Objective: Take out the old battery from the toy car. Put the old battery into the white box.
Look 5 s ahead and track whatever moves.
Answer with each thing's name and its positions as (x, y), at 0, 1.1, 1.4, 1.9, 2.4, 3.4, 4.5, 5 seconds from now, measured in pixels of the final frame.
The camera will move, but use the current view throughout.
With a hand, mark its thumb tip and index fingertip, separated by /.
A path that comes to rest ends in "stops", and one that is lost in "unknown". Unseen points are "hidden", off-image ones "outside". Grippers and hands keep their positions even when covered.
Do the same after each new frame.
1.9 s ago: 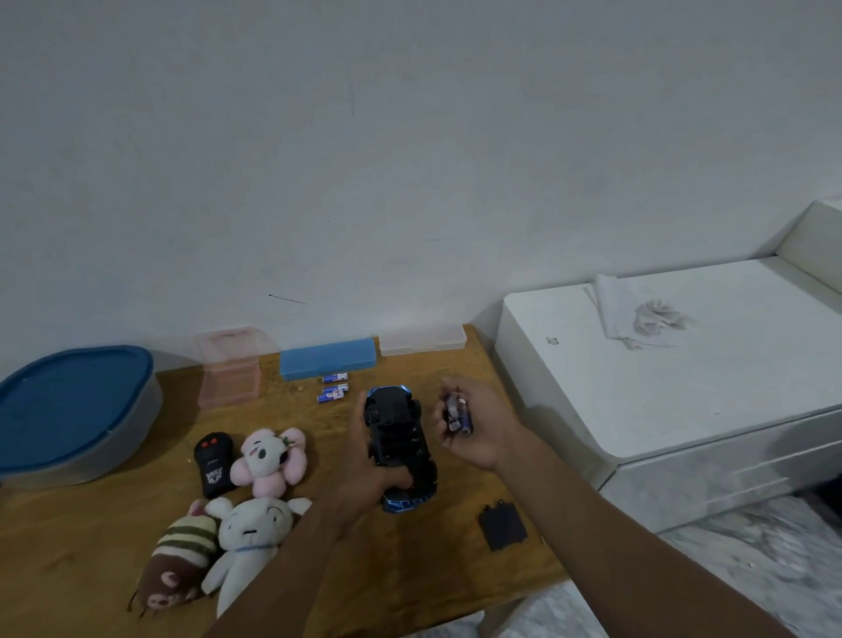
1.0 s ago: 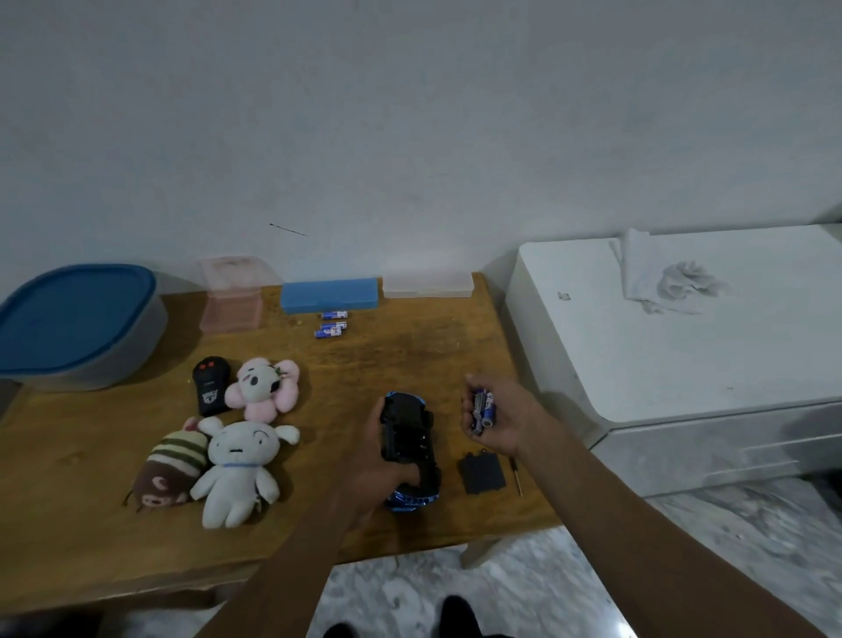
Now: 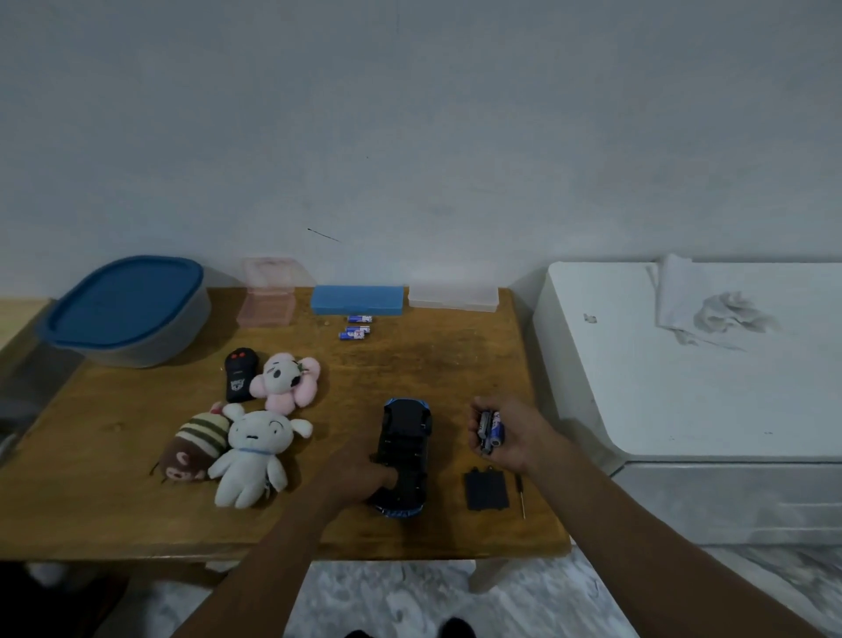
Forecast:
bunch of old batteries: (489, 430) (504, 372) (513, 344) (509, 323) (505, 306) (508, 303) hidden hidden
left hand: (393, 483)/(392, 447) (416, 327)/(417, 303) (431, 307)/(426, 286) (439, 292)/(446, 271) (446, 293)/(452, 275) (449, 279)/(444, 282) (454, 262)/(451, 268) (456, 268)/(456, 270)
right hand: (471, 406)/(470, 411) (489, 342)/(491, 352) (498, 312)/(496, 311) (490, 304)/(496, 299) (487, 302)/(492, 300) (490, 304)/(495, 304) (484, 297)/(464, 283) (477, 298)/(462, 290)

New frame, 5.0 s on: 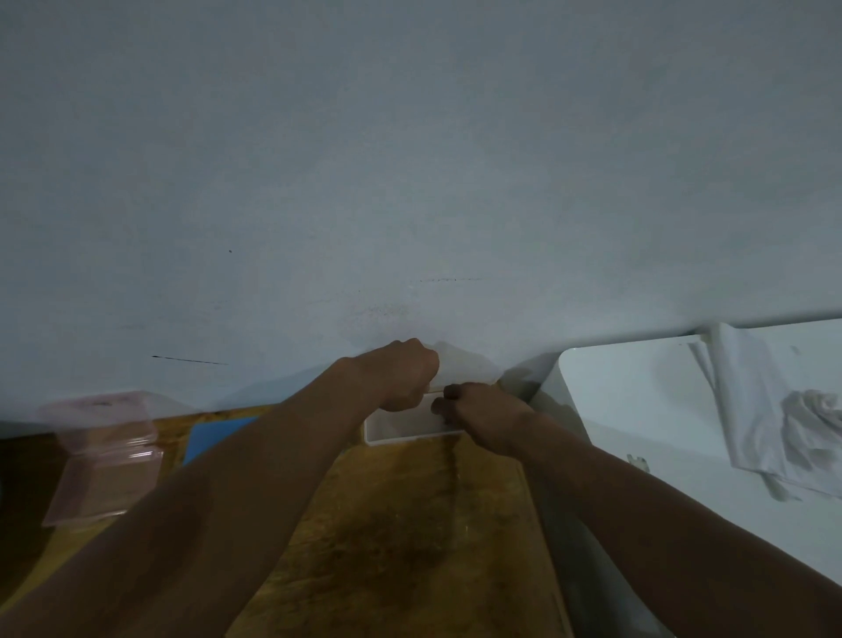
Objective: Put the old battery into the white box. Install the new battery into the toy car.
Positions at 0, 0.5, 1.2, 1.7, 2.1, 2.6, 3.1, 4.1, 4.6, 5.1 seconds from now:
black and blue toy car: outside outside outside outside outside outside outside outside (268, 615) (204, 526)
bunch of old batteries: hidden (450, 421) (467, 427) hidden hidden hidden hidden hidden hidden hidden
left hand: (422, 380)/(422, 376) (423, 385)/(419, 382) (421, 421)/(428, 398) (414, 438)/(420, 407) (390, 449)/(396, 419) (400, 456)/(401, 410) outside/(345, 579) outside outside outside/(67, 512)
right hand: (457, 417)/(432, 401) (466, 420)/(438, 401) (485, 432)/(487, 416) (477, 434)/(473, 418) (481, 429)/(479, 424) (469, 443)/(477, 421) (435, 619)/(441, 574) outside outside (260, 536)/(252, 522)

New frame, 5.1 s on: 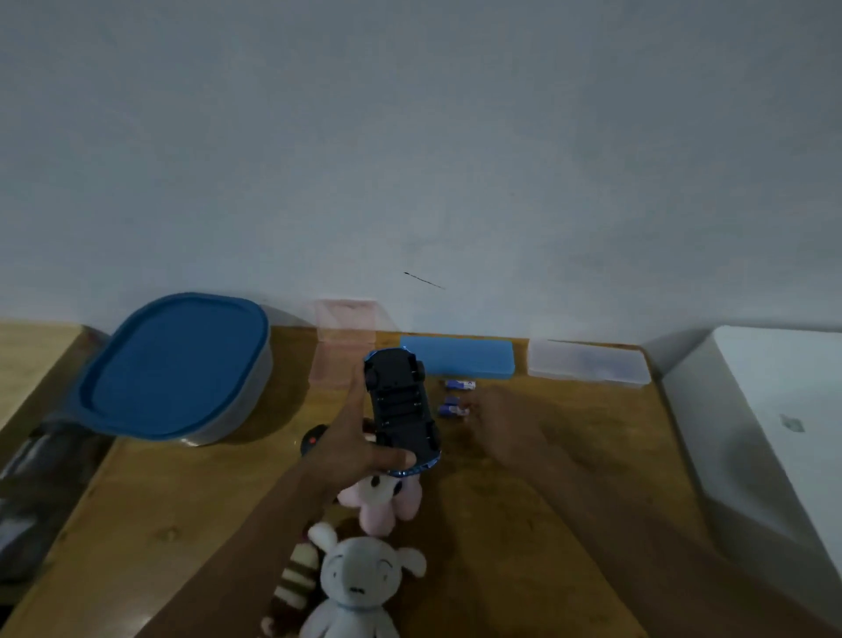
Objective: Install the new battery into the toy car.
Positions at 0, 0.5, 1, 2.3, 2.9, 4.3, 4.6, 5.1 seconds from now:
black and blue toy car: (401, 410) (401, 393) (395, 383) (448, 417) (528, 480) (500, 479) (503, 491) (501, 488)
blue AA battery: (453, 413) hidden hidden (535, 454) (562, 487) (495, 451) (502, 469) (501, 467)
blue AA battery: (454, 406) hidden hidden (548, 465) hidden hidden hidden (570, 476)
blue AA battery: (459, 384) (459, 384) (455, 397) (561, 453) (592, 445) (515, 436) (531, 436) (580, 430)
left hand: (413, 459)/(373, 355) (403, 439)/(381, 343) (400, 426)/(381, 341) (456, 471)/(413, 357) (551, 542)/(484, 412) (519, 550)/(463, 398) (510, 561)/(468, 411) (514, 559)/(469, 408)
right hand: (469, 411)/(456, 404) (449, 423)/(445, 399) (448, 437)/(457, 410) (541, 443)/(526, 427) (556, 449)/(563, 463) (507, 445)/(505, 419) (512, 438)/(512, 448) (557, 436)/(538, 441)

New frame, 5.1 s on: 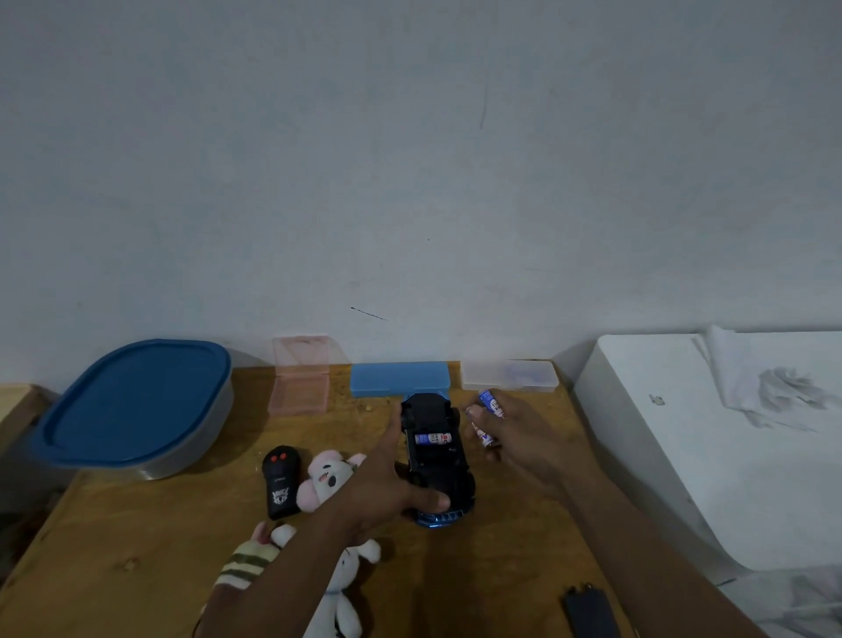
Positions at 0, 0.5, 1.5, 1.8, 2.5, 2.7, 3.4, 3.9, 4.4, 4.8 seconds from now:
blue AA battery: (483, 434) (477, 438) (461, 433) (451, 444) (434, 448) (434, 445) (433, 449) (439, 458) (433, 460) (425, 442)
blue AA battery: (491, 404) (485, 412) (475, 426) (478, 420) (446, 433) (447, 437) hidden hidden hidden (470, 396)
left hand: (447, 507)/(407, 398) (447, 507)/(411, 402) (446, 501)/(412, 400) (442, 502)/(410, 399) (444, 505)/(409, 403) (445, 501)/(411, 398) (443, 510)/(413, 407) (449, 517)/(415, 413) (450, 510)/(431, 427) (440, 497)/(418, 423)
right hand: (471, 405)/(458, 412) (469, 417)/(457, 423) (460, 436)/(447, 417) (444, 425)/(453, 444) (429, 438)/(430, 418) (428, 435)/(419, 411) (432, 450)/(407, 420) (446, 453)/(417, 441) (439, 458)/(422, 443) (441, 386)/(451, 405)

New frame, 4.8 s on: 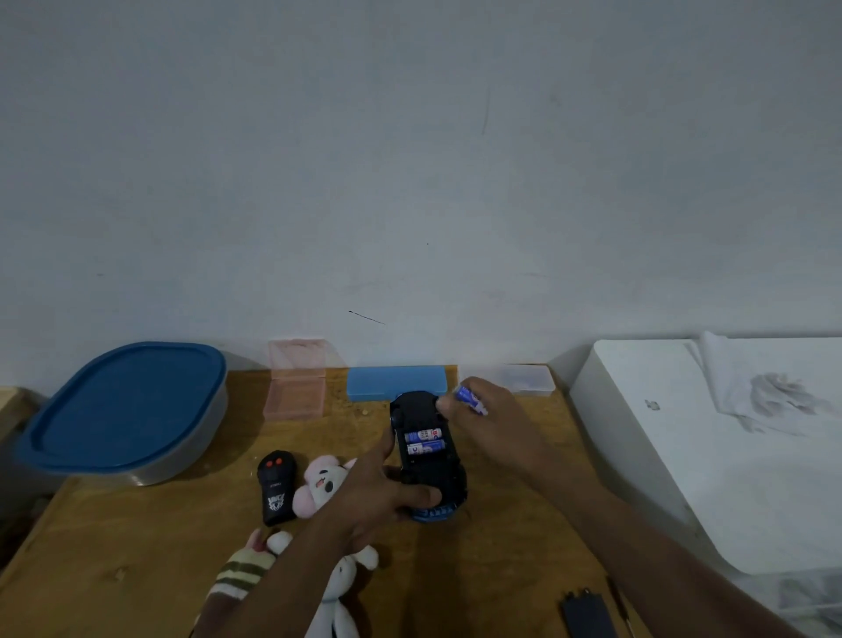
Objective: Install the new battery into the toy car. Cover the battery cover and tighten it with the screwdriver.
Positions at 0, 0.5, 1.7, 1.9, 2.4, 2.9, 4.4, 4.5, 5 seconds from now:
black and blue toy car: (426, 454) (423, 451) (427, 452) (431, 452) (439, 501) (503, 570) (543, 568) (539, 569) (539, 587)
blue AA battery: (424, 435) (420, 431) (424, 434) (429, 433) (438, 480) (501, 551) (523, 547) (518, 548) hidden
blue AA battery: (425, 447) (421, 443) (425, 447) (428, 447) (438, 495) (501, 566) (524, 562) (518, 563) hidden
blue AA battery: (471, 401) (451, 430) (423, 459) (427, 459) (437, 508) (502, 581) (544, 585) (541, 586) hidden
black battery cover: (587, 616) (587, 616) (587, 616) (587, 616) (587, 616) (587, 616) (557, 563) (550, 563) (542, 583)
left hand: (440, 503)/(418, 428) (438, 501)/(415, 421) (434, 505)/(421, 421) (438, 509)/(426, 423) (444, 556)/(449, 467) outside/(486, 510) outside/(513, 499) outside/(509, 498) outside/(508, 509)
right hand: (442, 391)/(451, 411) (452, 427)/(438, 423) (433, 452)/(441, 435) (433, 449)/(451, 436) (450, 497)/(456, 495) (606, 575)/(593, 556) (573, 542)/(575, 535) (568, 544)/(569, 537) (559, 561)/(558, 551)

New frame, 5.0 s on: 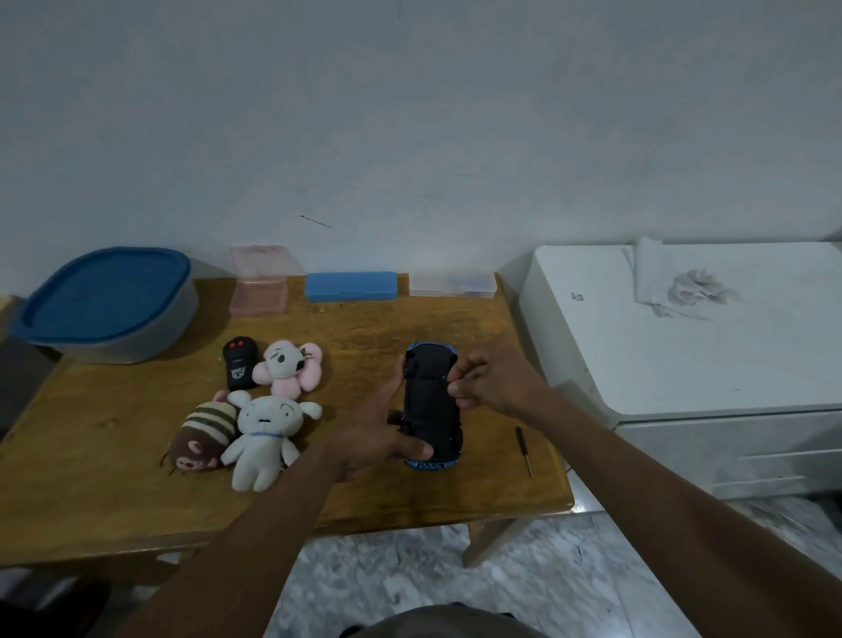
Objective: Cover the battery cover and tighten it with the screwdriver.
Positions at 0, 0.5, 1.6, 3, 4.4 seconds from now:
black and blue toy car: (432, 405) (436, 402) (456, 423) (456, 376) (461, 380)
black battery cover: (430, 399) (435, 396) (455, 418) (457, 369) (462, 373)
small black screwdriver: (524, 450) (524, 450) (526, 452) (476, 320) (475, 314)
left hand: (429, 458)/(414, 354) (437, 409)/(428, 359) (455, 436)/(449, 385) (456, 386)/(449, 333) (460, 390)/(453, 335)
right hand: (451, 389)/(451, 382) (443, 387)/(451, 379) (522, 424)/(531, 420) (476, 314)/(483, 300) (465, 308)/(468, 308)

